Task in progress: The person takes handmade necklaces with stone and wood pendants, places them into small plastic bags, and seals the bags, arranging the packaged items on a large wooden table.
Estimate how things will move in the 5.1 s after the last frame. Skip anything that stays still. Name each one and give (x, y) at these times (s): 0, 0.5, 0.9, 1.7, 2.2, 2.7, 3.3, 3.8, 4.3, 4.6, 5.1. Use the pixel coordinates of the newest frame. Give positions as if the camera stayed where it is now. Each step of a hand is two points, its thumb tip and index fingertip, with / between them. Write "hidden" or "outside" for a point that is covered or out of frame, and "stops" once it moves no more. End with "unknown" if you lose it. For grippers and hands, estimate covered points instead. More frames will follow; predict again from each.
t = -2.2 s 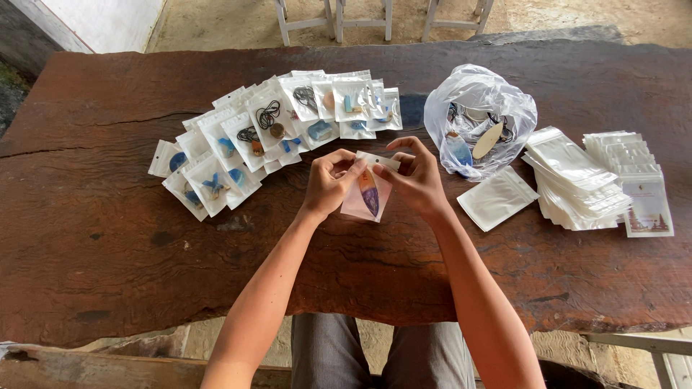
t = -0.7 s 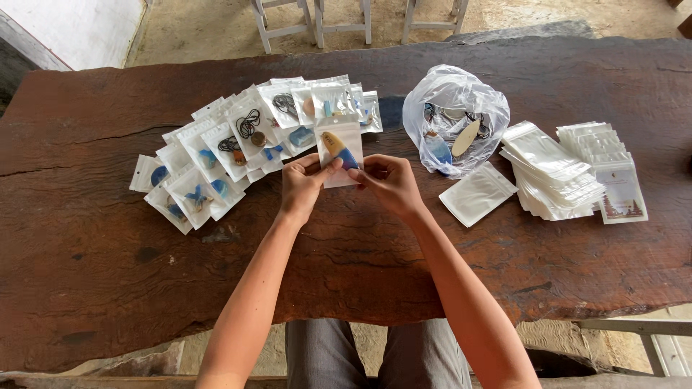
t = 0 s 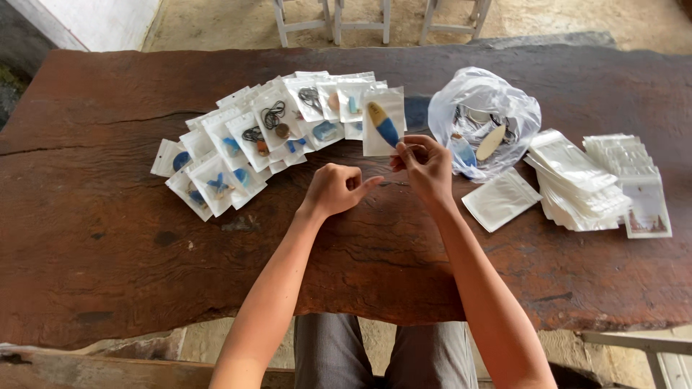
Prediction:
clear pouch with blue and wood surfboard pendant: (383, 123) (310, 102) (297, 104) (303, 106) stops
black cord necklace with small dark pendant: hidden hidden hidden hidden hidden hidden hidden hidden (466, 126) (464, 129) (483, 141)
left hand: (381, 182)/(356, 190) (363, 188)/(342, 196) (359, 192)/(345, 195) (368, 184)/(347, 194) (375, 180)/(354, 192) stops
right hand: (399, 146)/(399, 140) (326, 116)/(328, 106) (308, 114)/(314, 110) (402, 145)/(396, 142) (461, 157)/(474, 145) (454, 163)/(469, 144) (466, 141)/(464, 135) (456, 121)/(454, 124) (450, 133)/(457, 130) (461, 128)/(465, 139) (479, 140)/(489, 141)

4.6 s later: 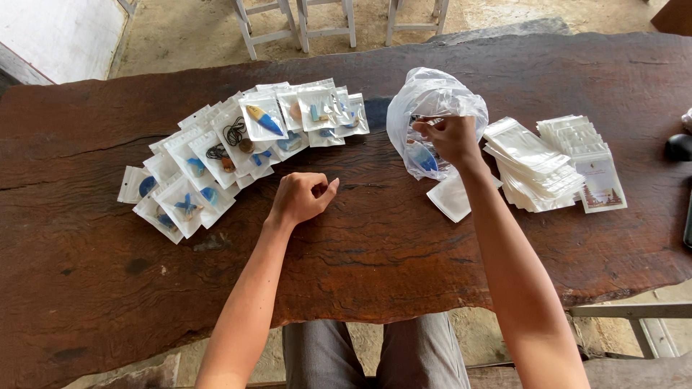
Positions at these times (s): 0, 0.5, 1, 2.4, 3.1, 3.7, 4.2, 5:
black cord necklace with small dark pendant: (419, 125) (433, 135) (424, 144) (380, 149) (375, 149) (375, 150) (378, 158) (385, 154)
left hand: (337, 182)/(323, 197) (337, 181)/(323, 197) (339, 175)/(338, 176) (335, 169)/(338, 177) (314, 154)/(320, 161) (316, 156)/(320, 158) (311, 152)/(316, 155) (344, 179)/(339, 172)
right hand: (416, 125)/(422, 135) (429, 135)/(439, 135) (431, 121)/(439, 109) (431, 118)/(424, 124) (436, 118)/(432, 125) (436, 121)/(432, 128) (431, 122)/(426, 128) (454, 116)/(451, 120)

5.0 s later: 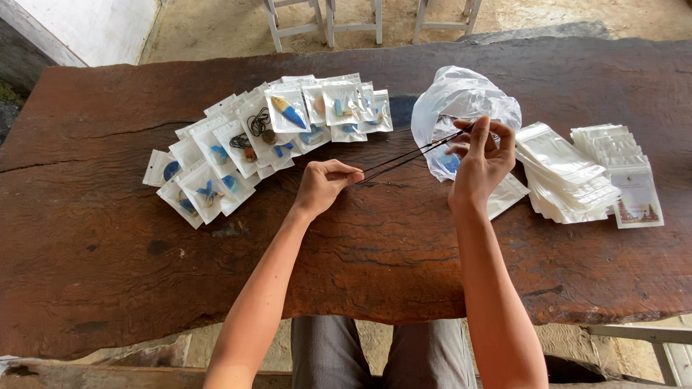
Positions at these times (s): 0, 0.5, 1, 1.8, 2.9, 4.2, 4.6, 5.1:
black cord necklace with small dark pendant: (410, 155) (421, 170) (420, 166) (417, 163) (405, 172) (397, 174) (396, 174) (380, 156)
left hand: (365, 177)/(360, 170) (377, 212)/(378, 203) (374, 204)/(374, 201) (368, 195)/(366, 192) (369, 211)/(372, 189) (390, 196)/(392, 190) (382, 195)/(381, 195) (358, 163)/(360, 166)
right hand: (487, 119)/(483, 123) (487, 119)/(485, 125) (490, 120)/(483, 127) (491, 119)/(486, 126) (467, 121)/(465, 125) (438, 132)/(438, 134) (446, 128)/(445, 132) (433, 130)/(431, 134)

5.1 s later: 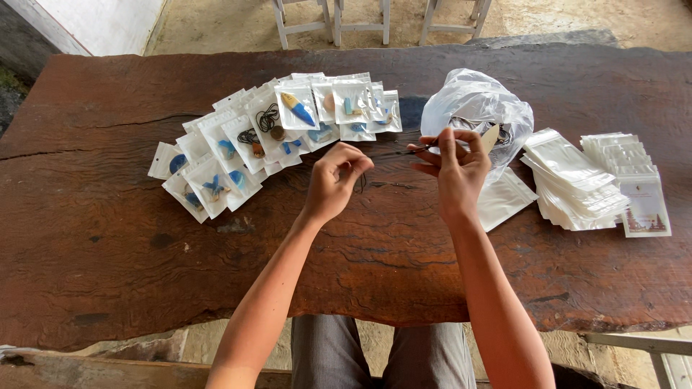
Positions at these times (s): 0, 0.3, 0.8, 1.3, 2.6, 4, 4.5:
black cord necklace with small dark pendant: (394, 155) (359, 151) (342, 164) (352, 170) (366, 179) (363, 172) (374, 166)
left hand: (370, 161)/(372, 164) (333, 138)/(338, 136) (329, 139)/(329, 132) (348, 145)/(350, 139) (367, 158)/(371, 156) (359, 150)/(361, 148) (358, 150)/(358, 149)
right hand: (449, 130)/(446, 135) (396, 154)/(396, 146) (358, 187)/(359, 171) (359, 186)/(357, 173) (360, 180)/(356, 171) (362, 180)/(359, 181) (378, 171)/(376, 165)

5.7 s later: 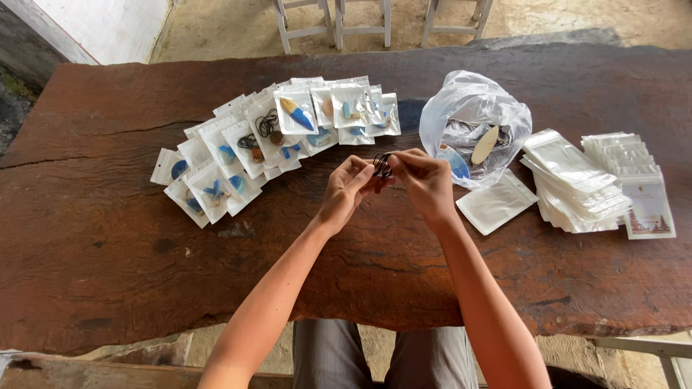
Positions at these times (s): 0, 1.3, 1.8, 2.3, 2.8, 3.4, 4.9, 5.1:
black cord necklace with small dark pendant: (382, 169) (386, 170) (374, 185) (379, 188) (378, 192) (367, 173) (373, 178) (372, 176)
left hand: (371, 167)/(371, 173) (381, 173)/(386, 168) (375, 177)/(376, 170) (378, 180)/(376, 189) (384, 188)/(377, 189) (371, 167)/(364, 167) (379, 171)/(377, 172) (376, 170)/(375, 171)
right hand: (382, 161)/(381, 151) (397, 162)/(390, 155) (384, 177)/(377, 177) (385, 173)/(378, 175) (380, 173)/(376, 177) (380, 167)/(375, 157) (372, 180)/(373, 170) (371, 179)/(372, 171)

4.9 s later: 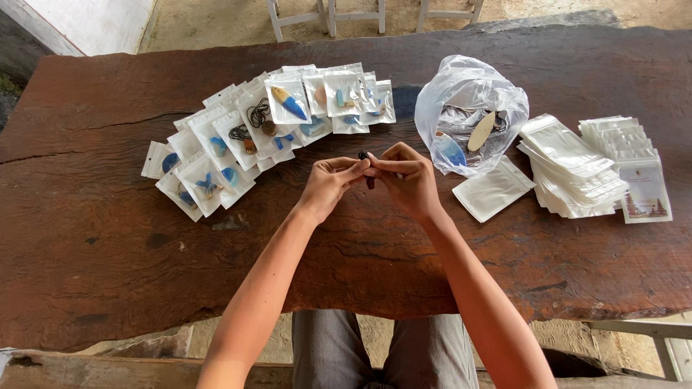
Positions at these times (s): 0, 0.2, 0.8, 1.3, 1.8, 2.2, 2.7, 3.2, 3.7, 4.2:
black cord necklace with small dark pendant: (368, 168) (366, 166) (367, 163) (370, 161) (376, 159) (378, 158) (374, 172) (371, 174) (371, 171) hidden
empty white zip pouch: (493, 189) (493, 189) (493, 189) (493, 189) (493, 189) (493, 189) (493, 189) (508, 182) (520, 193) (468, 155)
left hand: (373, 161)/(371, 161) (370, 159)/(370, 160) (373, 161)/(370, 171) (375, 162)/(375, 169) (378, 163)/(377, 161) (398, 160)/(369, 132) (536, 196)/(516, 172) (535, 202)/(509, 165) (558, 177)/(548, 176) (490, 123)/(490, 116)
right hand: (366, 170)/(367, 159) (365, 169)/(366, 161) (370, 167)/(365, 164) (372, 163)/(365, 160) (376, 164)/(376, 155) (384, 164)/(378, 159) (385, 174)/(382, 176) (385, 176)/(380, 178) (380, 176)/(375, 174) (381, 169)/(381, 168)

